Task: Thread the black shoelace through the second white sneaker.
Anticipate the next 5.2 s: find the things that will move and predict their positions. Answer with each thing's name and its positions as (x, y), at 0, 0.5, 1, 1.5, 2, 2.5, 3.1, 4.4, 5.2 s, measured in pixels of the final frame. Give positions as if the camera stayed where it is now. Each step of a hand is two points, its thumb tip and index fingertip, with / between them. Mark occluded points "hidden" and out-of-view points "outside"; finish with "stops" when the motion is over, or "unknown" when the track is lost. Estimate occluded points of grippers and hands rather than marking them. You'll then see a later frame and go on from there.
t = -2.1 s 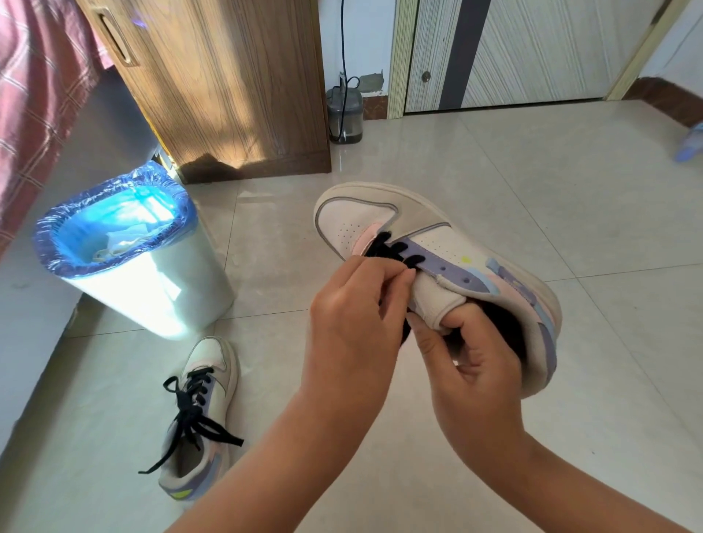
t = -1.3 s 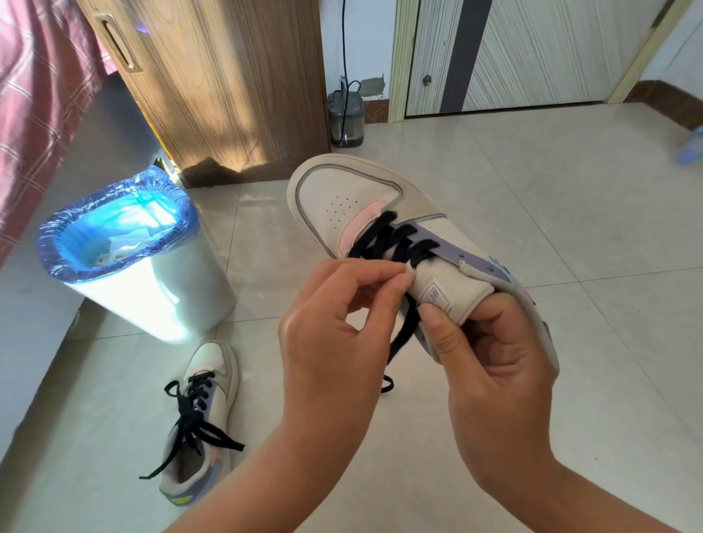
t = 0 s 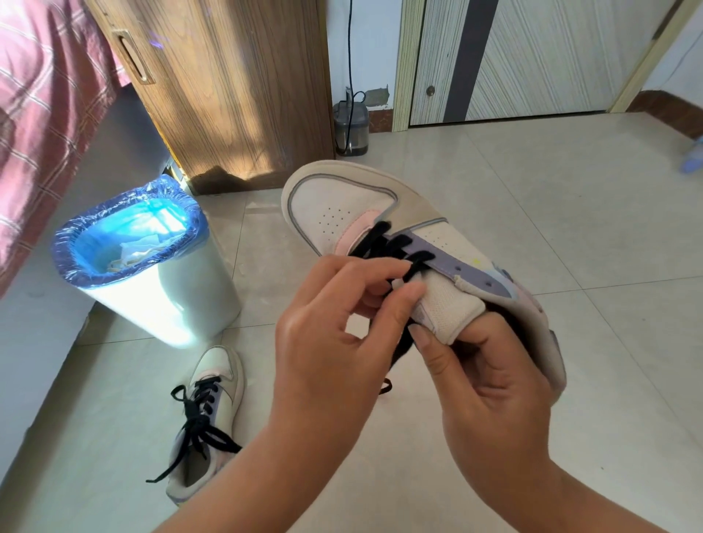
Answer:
white sneaker with purple trim: (423, 262) (436, 286) (432, 296) (439, 284) (404, 378) (429, 430) (424, 431) (419, 356) (421, 301)
black shoelace: (400, 255) (395, 321) (391, 326) (393, 266) (388, 394) (417, 453) (419, 452) (415, 359) (421, 305)
left hand: (413, 279)/(413, 263) (389, 272)/(394, 272) (375, 282)/(380, 283) (382, 295)/(394, 279) (395, 368)/(399, 354) (413, 431)/(416, 418) (408, 443)/(418, 427) (404, 370)/(414, 361) (406, 333)/(411, 333)
right hand: (420, 331)/(419, 316) (423, 336)/(424, 334) (420, 336)/(414, 318) (418, 332)/(420, 312) (412, 366)/(417, 369) (440, 428)/(445, 421) (423, 423)/(422, 423) (436, 367)/(434, 359) (457, 327)/(447, 316)

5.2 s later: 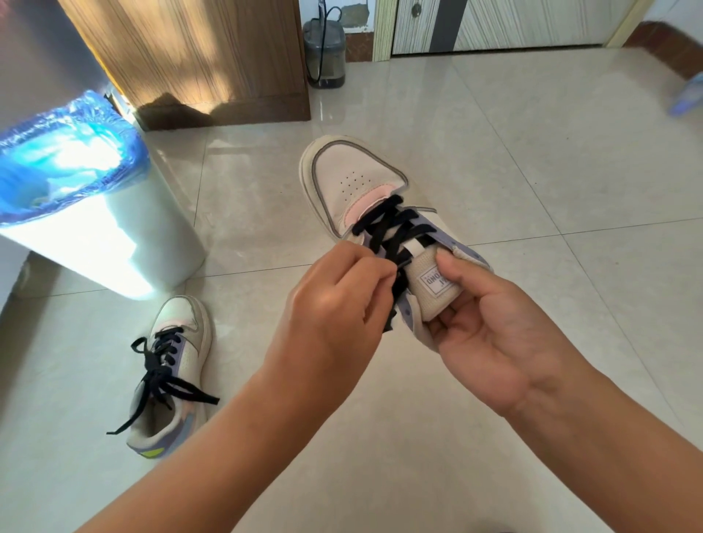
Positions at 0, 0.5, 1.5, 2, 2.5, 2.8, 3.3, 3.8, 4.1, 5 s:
white sneaker with purple trim: (393, 231) (400, 222) (410, 207) (412, 201) (430, 235) (394, 328) (392, 361) (387, 373) (403, 381) (384, 343)
black shoelace: (393, 237) (392, 232) (388, 219) (390, 223) (386, 225) (375, 329) (402, 326) (395, 346) (386, 304) (378, 313)
left hand: (376, 269)/(382, 269) (379, 264)/(388, 263) (380, 247)/(388, 247) (397, 236)/(390, 228) (393, 244)/(394, 251) (353, 211)/(359, 223) (246, 211)/(235, 204) (380, 329)/(367, 321) (264, 220)/(250, 219) (380, 335)/(365, 325)
right hand: (433, 259)/(423, 248) (430, 253)/(430, 245) (422, 240)/(418, 226) (420, 241)/(417, 223) (412, 268)/(406, 250) (403, 307)/(396, 308) (413, 304)/(407, 311) (387, 307)/(397, 315) (395, 298)/(408, 317) (394, 335)/(389, 331)

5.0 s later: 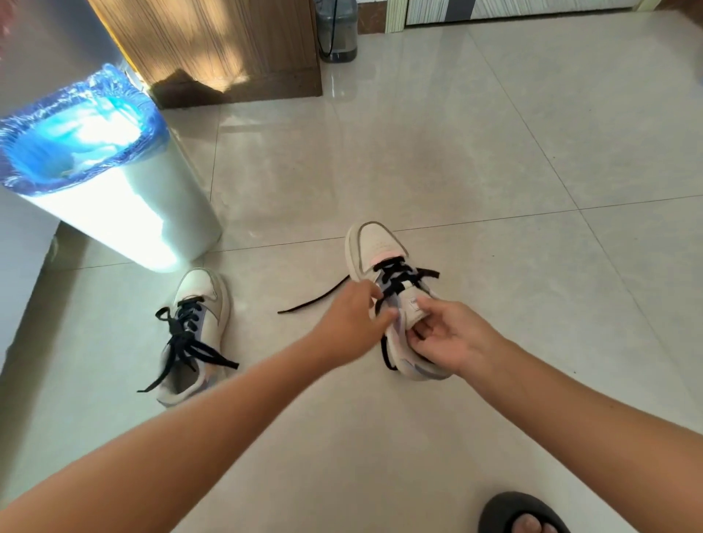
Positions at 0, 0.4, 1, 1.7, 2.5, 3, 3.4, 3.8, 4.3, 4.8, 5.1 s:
white sneaker with purple trim: (398, 299) (381, 303) (386, 314) (362, 344) (362, 344) (362, 344) (362, 344) (373, 334) stops
black shoelace: (391, 281) (377, 284) (361, 296) (339, 326) (279, 283) (352, 270) (354, 311) (365, 302) stops
left hand: (392, 302)/(378, 294) (370, 289)/(358, 306) (295, 295)/(288, 312) (272, 317)/(260, 327) (258, 295)/(263, 311) (213, 354)/(214, 369) (335, 314)/(339, 330) (355, 313)/(349, 309) (358, 315)/(353, 311) (370, 314)/(356, 318) (375, 355)/(365, 357)
right hand: (406, 303)/(401, 299) (392, 309)/(389, 302) (399, 309)/(395, 301) (363, 309)/(381, 315) (298, 275)/(303, 274) (423, 228)/(415, 230) (354, 280)/(354, 276) (375, 319)/(373, 321) stops

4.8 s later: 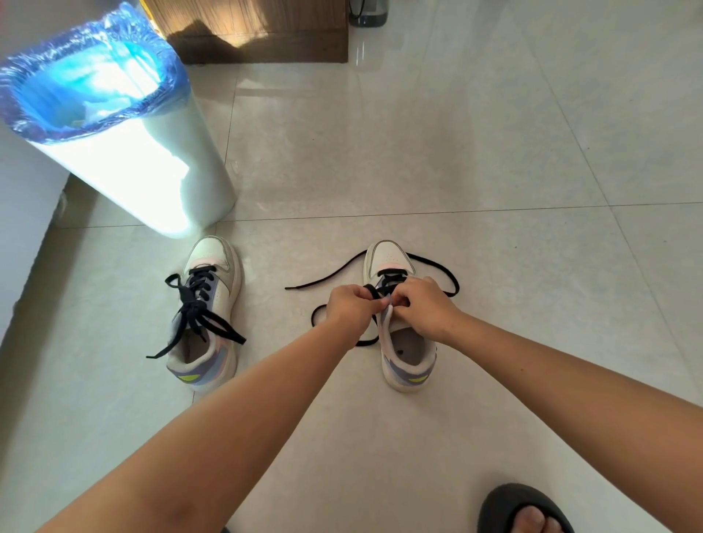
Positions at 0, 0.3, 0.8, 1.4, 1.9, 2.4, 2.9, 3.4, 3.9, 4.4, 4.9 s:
white sneaker with purple trim: (399, 316) (396, 316) (382, 309) (373, 306) (372, 304) (372, 304) (375, 304) (376, 302) (376, 300) (375, 301) (373, 307)
black shoelace: (384, 284) (381, 285) (380, 290) (370, 277) (368, 283) (367, 283) (369, 282) (376, 286) (375, 286) (375, 285) (369, 290)
left hand: (388, 297)/(373, 301) (390, 339)/(378, 341) (352, 327)/(355, 327) (361, 319)/(353, 331) (356, 321)/(354, 335) (337, 246)/(344, 262) (355, 324)/(353, 324) (351, 320)/(350, 321) (365, 276)/(353, 290) (359, 280)/(355, 290) (351, 283)/(352, 291)
right hand: (392, 301)/(389, 302) (391, 300)/(387, 303) (513, 452)/(498, 446) (378, 298)/(378, 291) (380, 334)/(384, 333) (390, 332)/(395, 336) (411, 344)/(411, 351) (444, 437)/(440, 442) (376, 282)/(379, 279) (383, 289)/(379, 285) (381, 293)/(376, 295)

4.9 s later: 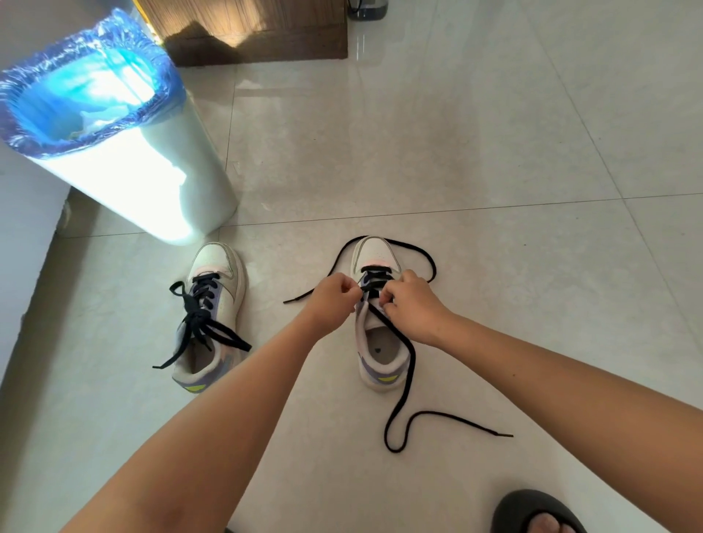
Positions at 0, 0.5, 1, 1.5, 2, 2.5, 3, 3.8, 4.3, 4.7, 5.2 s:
white sneaker with purple trim: (379, 312) (378, 314) (378, 320) (382, 322) (383, 321) (380, 320) (336, 318) (323, 310) (330, 318) stops
black shoelace: (375, 295) (375, 293) (374, 295) (381, 297) (381, 298) (382, 297) (345, 289) (332, 279) (340, 295) stops
left hand: (355, 288)/(356, 296) (366, 288)/(363, 301) (363, 300)/(371, 308) (367, 341)/(356, 343) (367, 340)/(355, 343) (357, 341)/(353, 342) (311, 332)/(306, 340) (297, 320)/(288, 329) (321, 294)/(314, 296) (332, 304)/(335, 297) (332, 297)/(338, 294)
right hand: (387, 297)/(382, 299) (370, 303)/(368, 303) (375, 310)/(377, 308) (390, 338)/(393, 334) (408, 300)/(403, 291) (461, 281)/(447, 288) (565, 226)/(552, 216) (655, 260)/(652, 256) (394, 306)/(400, 307) (353, 293)/(362, 288) (345, 303)/(353, 298)

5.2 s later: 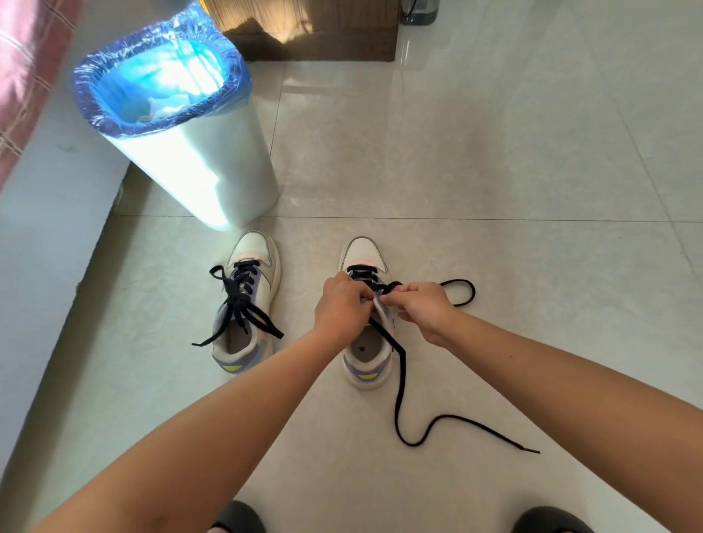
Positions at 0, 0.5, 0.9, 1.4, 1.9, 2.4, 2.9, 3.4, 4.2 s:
white sneaker with purple trim: (366, 313) (383, 314) (409, 316) (416, 314) stops
black shoelace: (378, 292) (395, 294) (407, 309) (417, 306) (435, 298) stops
left hand: (367, 293)/(372, 291) (372, 290)/(373, 294) (288, 371)/(293, 382) (389, 306)/(382, 307) (421, 297)/(411, 295) (416, 303)/(412, 293) (419, 306)/(418, 308) (423, 307)/(422, 299) (418, 303)/(419, 309)
right hand: (380, 301)/(389, 296) (396, 314)/(420, 305) (425, 314)/(448, 311) (454, 298)/(466, 282) (465, 270)/(464, 270) (442, 289)/(448, 280) (431, 299)/(430, 294) (431, 294)/(440, 306) (433, 307)/(442, 299)

